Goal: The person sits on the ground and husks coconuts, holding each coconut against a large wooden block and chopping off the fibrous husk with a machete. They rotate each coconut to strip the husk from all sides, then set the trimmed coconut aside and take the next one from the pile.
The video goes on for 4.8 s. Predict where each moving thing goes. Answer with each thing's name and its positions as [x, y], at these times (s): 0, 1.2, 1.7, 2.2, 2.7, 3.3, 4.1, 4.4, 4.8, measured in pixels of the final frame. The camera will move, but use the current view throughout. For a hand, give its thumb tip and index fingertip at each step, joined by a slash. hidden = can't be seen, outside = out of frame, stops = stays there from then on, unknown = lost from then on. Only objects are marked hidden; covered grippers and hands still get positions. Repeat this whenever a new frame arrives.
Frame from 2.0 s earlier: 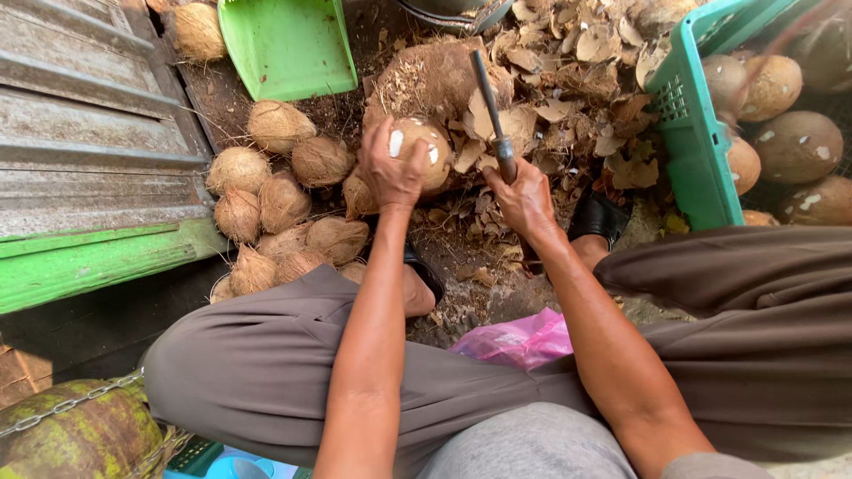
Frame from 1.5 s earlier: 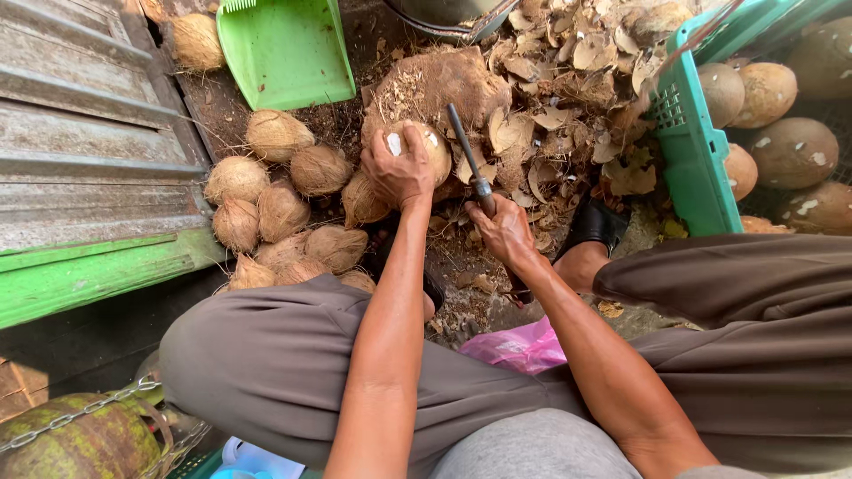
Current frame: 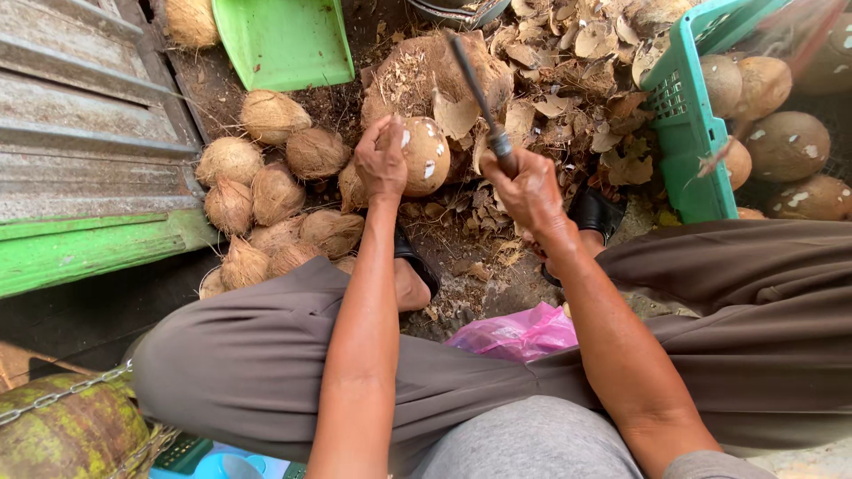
machete: [498, 140] [491, 162] [475, 163] [466, 171] [459, 170] [470, 161] [550, 108] [561, 114] [503, 115]
smooth shelled coconut with white spots: [413, 156] [410, 167] [395, 166] [510, 90] [828, 134] outside stops
left hand: [398, 122]/[400, 122] [421, 149]/[395, 125] [404, 147]/[377, 136] [549, 65]/[507, 48] outside/[789, 90] [333, 82]/[324, 62] [273, 280]/[266, 274] [378, 303]/[362, 300] [354, 258]/[296, 265]
right hand: [490, 163]/[502, 183] [484, 184]/[504, 198] [464, 187]/[491, 199] [450, 188]/[467, 202] [446, 190]/[468, 204] [455, 185]/[472, 192] [536, 136]/[543, 140] [555, 141]/[565, 147] [528, 180]/[541, 166]

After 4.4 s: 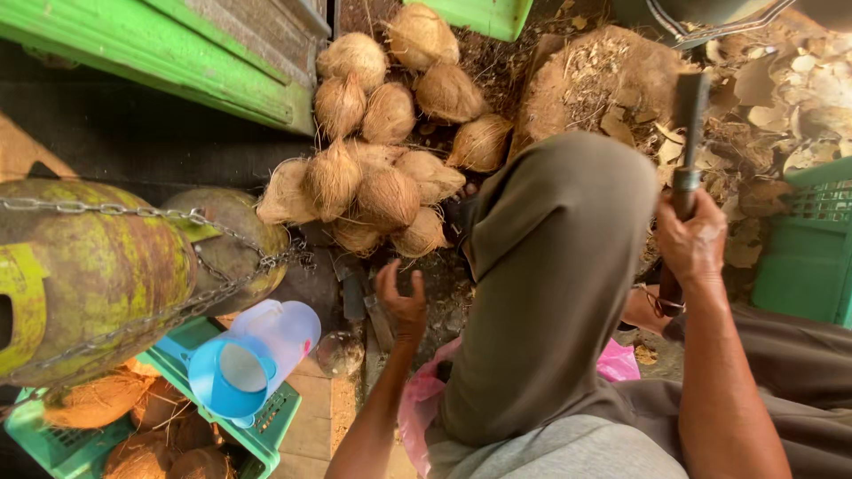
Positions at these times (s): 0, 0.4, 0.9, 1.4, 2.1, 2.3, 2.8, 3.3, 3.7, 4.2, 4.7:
machete: [686, 177] [628, 151] [724, 170] [586, 181] [711, 162] [741, 167] [680, 173] [682, 172] [621, 175] [637, 159] [650, 154]
brown fibrous coconut: [387, 197] [388, 199] [350, 162] outside [574, 120] [563, 118] [574, 139] [570, 141] [568, 136] [566, 125] [559, 117]
left hand: [414, 271]/[398, 261] [416, 218]/[359, 197] [331, 175]/[332, 173] outside [588, 146]/[571, 72] [546, 92]/[523, 94] [560, 118]/[546, 98] [552, 122]/[544, 102] [547, 116]/[540, 102] [543, 98]/[530, 87] [526, 94]/[517, 96]
right hand: [666, 199]/[671, 209] [621, 223]/[636, 215] [685, 182]/[694, 196] [573, 212]/[583, 207] [661, 187]/[670, 185] [684, 191]/[693, 182] [632, 195]/[629, 215] [632, 190]/[631, 216] [589, 196]/[592, 215] [596, 182]/[600, 198] [607, 174]/[610, 200]

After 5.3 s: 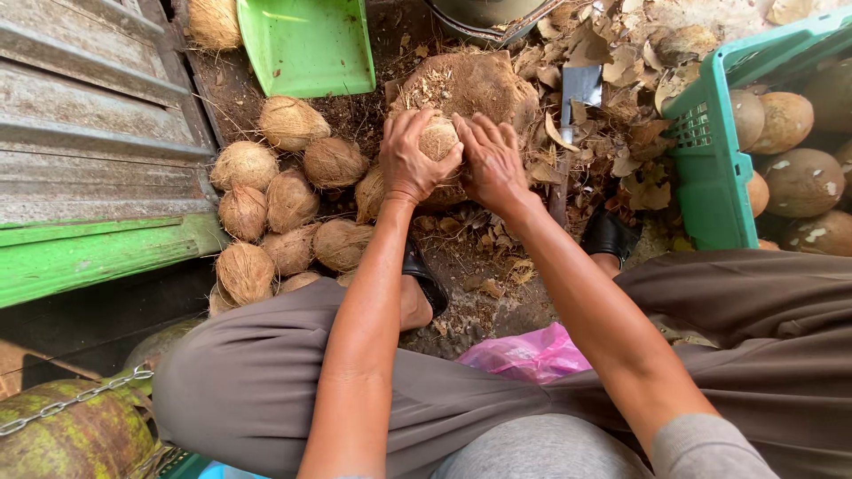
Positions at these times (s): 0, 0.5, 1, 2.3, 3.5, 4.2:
machete: [567, 136] [567, 136] [567, 136] [625, 35] [529, 182] [510, 193]
brown fibrous coconut: [431, 144] [418, 140] [425, 139] [438, 156] [448, 163] [447, 165]
tuft of coconut husk fibre: [474, 144] [483, 220] hidden hidden hidden hidden
left hand: [452, 142]/[425, 113] [419, 119]/[395, 109] [434, 120]/[402, 103] [425, 117]/[411, 131] [439, 121]/[433, 140] [438, 122]/[438, 135]
right hand: [473, 175]/[465, 109] [486, 211]/[473, 213] unknown

